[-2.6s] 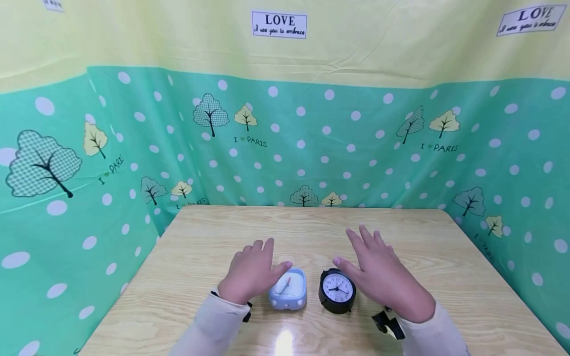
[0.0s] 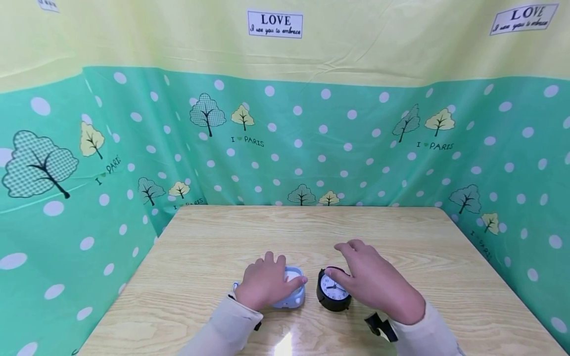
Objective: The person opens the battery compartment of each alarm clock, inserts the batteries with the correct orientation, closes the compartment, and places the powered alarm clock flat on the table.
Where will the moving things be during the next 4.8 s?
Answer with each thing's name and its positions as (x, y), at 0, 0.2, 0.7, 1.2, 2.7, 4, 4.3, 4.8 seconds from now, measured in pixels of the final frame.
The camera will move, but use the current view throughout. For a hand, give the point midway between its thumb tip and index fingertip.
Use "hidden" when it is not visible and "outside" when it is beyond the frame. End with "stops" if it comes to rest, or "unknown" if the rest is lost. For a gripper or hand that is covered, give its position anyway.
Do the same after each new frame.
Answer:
right hand: (328, 260) (327, 264) (325, 273) (327, 272) (325, 276) stops

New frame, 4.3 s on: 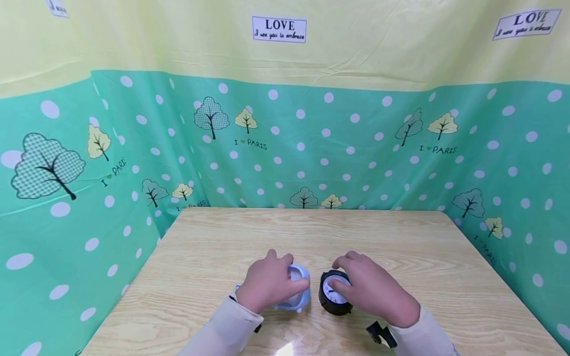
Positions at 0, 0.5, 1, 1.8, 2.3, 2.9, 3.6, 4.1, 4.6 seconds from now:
left hand: (295, 277) (295, 277) (296, 274) (296, 274) (295, 277) (295, 280) (288, 285) (285, 288) (283, 290)

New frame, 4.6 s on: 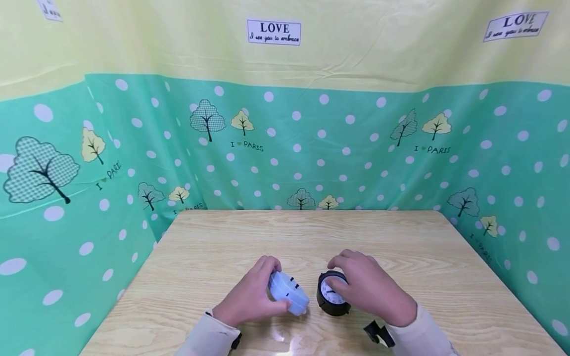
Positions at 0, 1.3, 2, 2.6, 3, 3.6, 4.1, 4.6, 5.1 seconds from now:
right hand: (324, 279) (323, 281) (322, 282) (321, 282) (321, 283) (321, 284) (320, 285) (315, 290) (309, 294)

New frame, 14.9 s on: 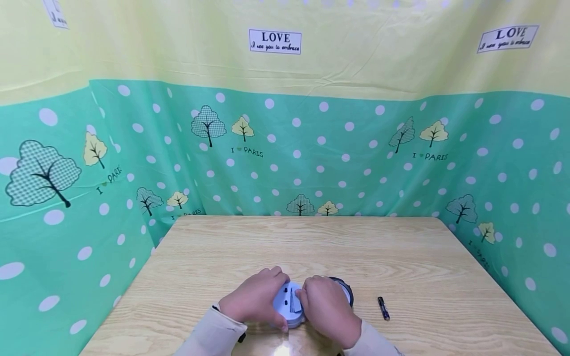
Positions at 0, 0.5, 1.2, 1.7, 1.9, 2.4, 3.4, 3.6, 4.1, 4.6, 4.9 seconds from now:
light blue battery cover: (297, 301) (299, 301) (303, 300) (305, 304) (307, 308) (309, 312) (308, 324) (309, 325) (311, 334) (311, 338) (311, 339)
right hand: (298, 300) (300, 300) (304, 300) (307, 304) (308, 307) (311, 312) (309, 323) (309, 325) (311, 332) (311, 337) (311, 339)

